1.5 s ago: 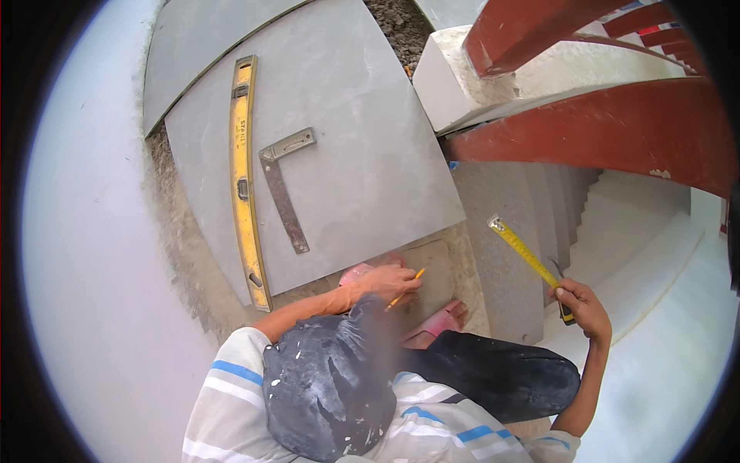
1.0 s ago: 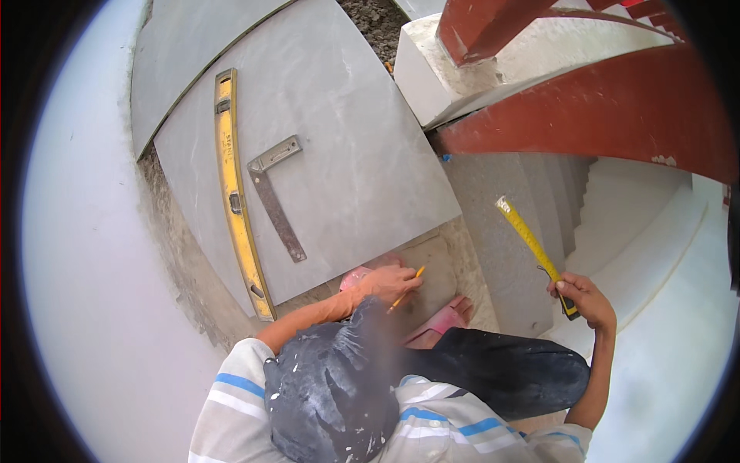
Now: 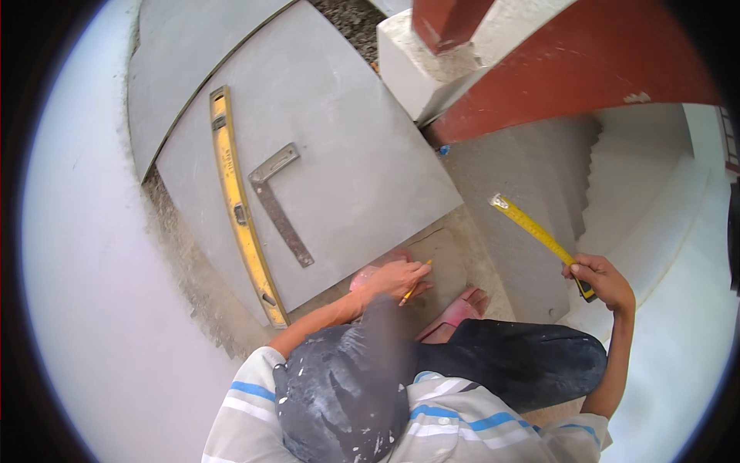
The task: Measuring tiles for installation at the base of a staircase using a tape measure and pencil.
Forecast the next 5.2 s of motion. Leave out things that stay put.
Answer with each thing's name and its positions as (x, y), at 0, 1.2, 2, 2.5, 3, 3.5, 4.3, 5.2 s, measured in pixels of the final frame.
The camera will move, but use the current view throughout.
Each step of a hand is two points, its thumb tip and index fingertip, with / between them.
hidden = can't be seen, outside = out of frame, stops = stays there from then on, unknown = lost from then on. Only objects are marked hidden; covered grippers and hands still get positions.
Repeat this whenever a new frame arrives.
yellow pencil: (415, 284) (420, 283) (382, 211) (377, 193) stops
left hand: (429, 287)/(429, 270) (431, 290)/(426, 277) (399, 231)/(391, 204) (392, 204)/(379, 176) (397, 205)/(383, 179) (394, 205)/(379, 181) (399, 206)/(391, 190) (396, 201)/(392, 189)

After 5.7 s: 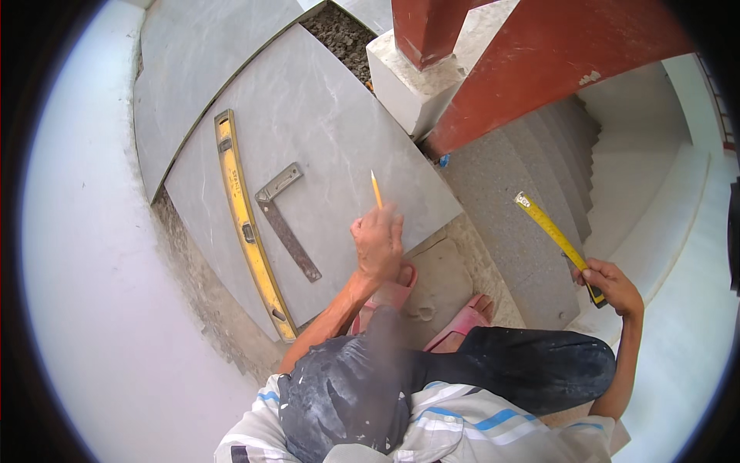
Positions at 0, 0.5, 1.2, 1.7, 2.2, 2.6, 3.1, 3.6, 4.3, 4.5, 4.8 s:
yellow pencil: (379, 205) (380, 205) (378, 205) (382, 206) (379, 206) (381, 205) (398, 203) (464, 238) (462, 272) stops
left hand: (399, 218)/(394, 205) (397, 216)/(393, 203) (395, 215)/(391, 203) (399, 216)/(394, 203) (398, 216)/(392, 203) (398, 216)/(393, 204) (412, 216)/(411, 202) (456, 263)/(461, 237) (446, 292)/(467, 274) (446, 289)/(466, 270) (448, 288)/(466, 268)

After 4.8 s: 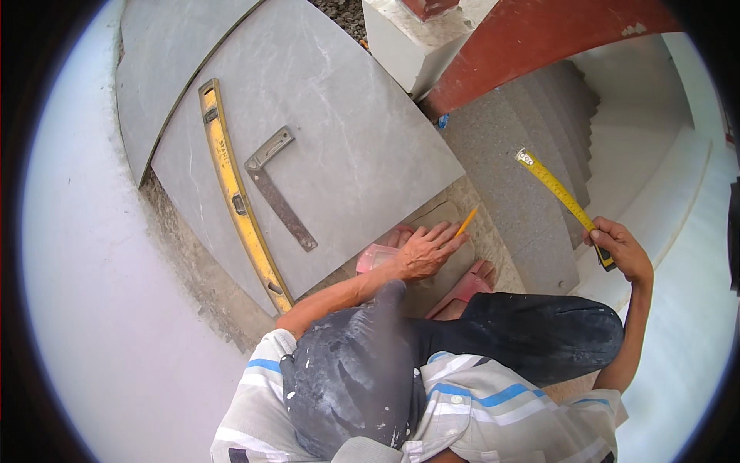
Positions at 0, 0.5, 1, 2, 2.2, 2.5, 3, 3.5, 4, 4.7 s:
yellow and black tape measure: (604, 256) (596, 225) (474, 161) (404, 124) (405, 121) (408, 116) (407, 116) (412, 110) stops
yellow pencil: (461, 229) (466, 244) (312, 208) (333, 164) (331, 163) (334, 156) (335, 152) (335, 150) (320, 153) (319, 209)
left hand: (447, 253)/(466, 232) (446, 267)/(467, 247) (327, 201)/(331, 192) (349, 158)/(351, 161) (346, 157)/(349, 159) (348, 152)/(349, 153) (348, 149)/(349, 150) (348, 146)/(350, 148) (333, 141)/(339, 149) (339, 195)/(348, 195)
right hand: (592, 230)/(586, 239) (578, 204)/(579, 214) (464, 163)/(476, 164) (385, 132)/(390, 129) (382, 129)/(392, 126) (382, 123)/(394, 121) (385, 124)/(394, 119) (388, 122)/(398, 117) stops

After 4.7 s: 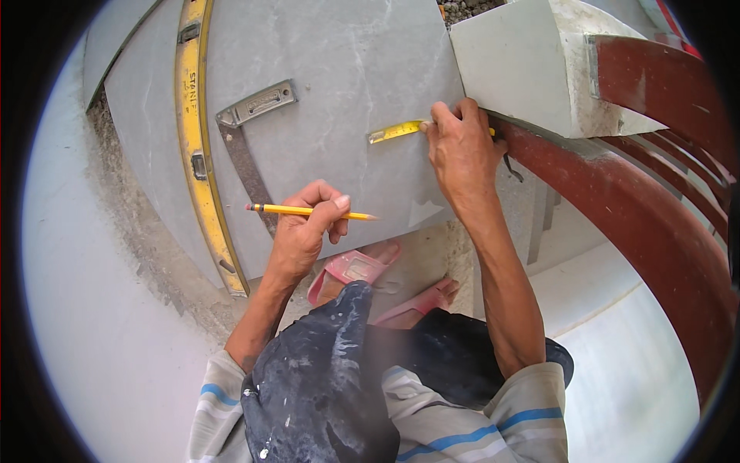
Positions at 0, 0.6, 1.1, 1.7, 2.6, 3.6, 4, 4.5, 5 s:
yellow and black tape measure: (468, 128) (470, 130) (470, 130) (470, 129) (472, 129) (554, 309) (560, 308) (557, 301) (558, 310)
yellow pencil: (311, 212) (329, 181) (329, 174) (328, 171) (328, 170) (284, 155) (314, 142) (330, 115) (399, 280)
left hand: (343, 205)/(350, 202) (350, 157)/(347, 151) (351, 151)/(348, 150) (353, 149)/(351, 148) (352, 150)/(349, 150) (312, 124)/(316, 119) (344, 135)/(338, 135) (361, 113)/(354, 111) (422, 286)/(418, 280)
right hand: (430, 128)/(435, 120) (434, 130)/(436, 123) (431, 124)/(442, 125) (431, 124)/(442, 124) (434, 129)/(438, 122) (542, 297)/(544, 296) (559, 286)/(555, 293) (557, 277)/(552, 288) (560, 284)/(554, 290)

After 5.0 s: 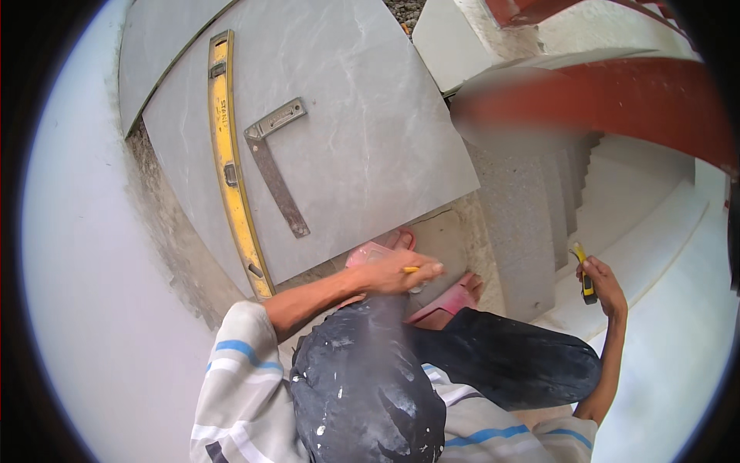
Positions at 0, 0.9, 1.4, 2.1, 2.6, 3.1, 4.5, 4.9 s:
yellow and black tape measure: (589, 288) (580, 284) (580, 279) (579, 279) (579, 277) (577, 278) stops
yellow pencil: (416, 270) (422, 249) (422, 248) (422, 247) (425, 246) (422, 247) (419, 253) (414, 264)
left hand: (439, 271)/(437, 271) (445, 259)/(446, 265) (445, 256)/(447, 265) (445, 258)/(448, 266) (447, 253)/(450, 264) (446, 254)/(449, 265) (439, 260)/(441, 271) (429, 280)/(422, 279)
right hand: (585, 260)/(580, 268) (562, 273)/(565, 261) (561, 268)/(564, 259) (560, 269)/(563, 260) (559, 268)/(563, 259) (557, 271)/(560, 262) stops

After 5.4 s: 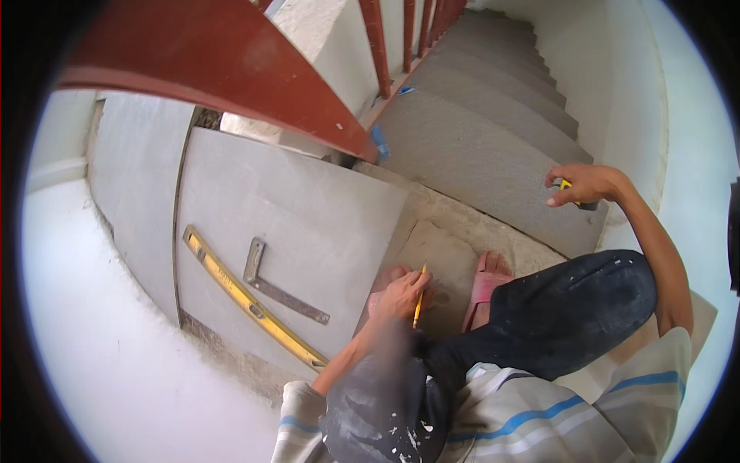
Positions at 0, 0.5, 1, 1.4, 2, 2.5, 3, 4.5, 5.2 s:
yellow and black tape measure: (573, 192) (573, 188) (573, 186) (558, 174) (557, 169) (559, 172) (558, 173) (503, 181) (459, 279)
yellow pencil: (420, 296) (430, 287) (430, 284) (431, 283) (431, 281) (431, 283) (430, 283) hidden (433, 273)
left hand: (428, 285)/(425, 274) (426, 278)/(425, 266) (435, 275)/(428, 264) (431, 277)/(430, 264) (431, 277)/(429, 265) (428, 278)/(428, 261) (429, 278)/(428, 261) (431, 278)/(432, 281) (463, 302)/(440, 264)
right hand: (551, 207)/(552, 186) (547, 203)/(547, 186) (549, 198)/(550, 183) (541, 184)/(539, 173) (539, 172)/(534, 166) (539, 174)/(536, 167) (540, 175)/(536, 167) (471, 180)/(469, 176) (451, 258)/(445, 262)

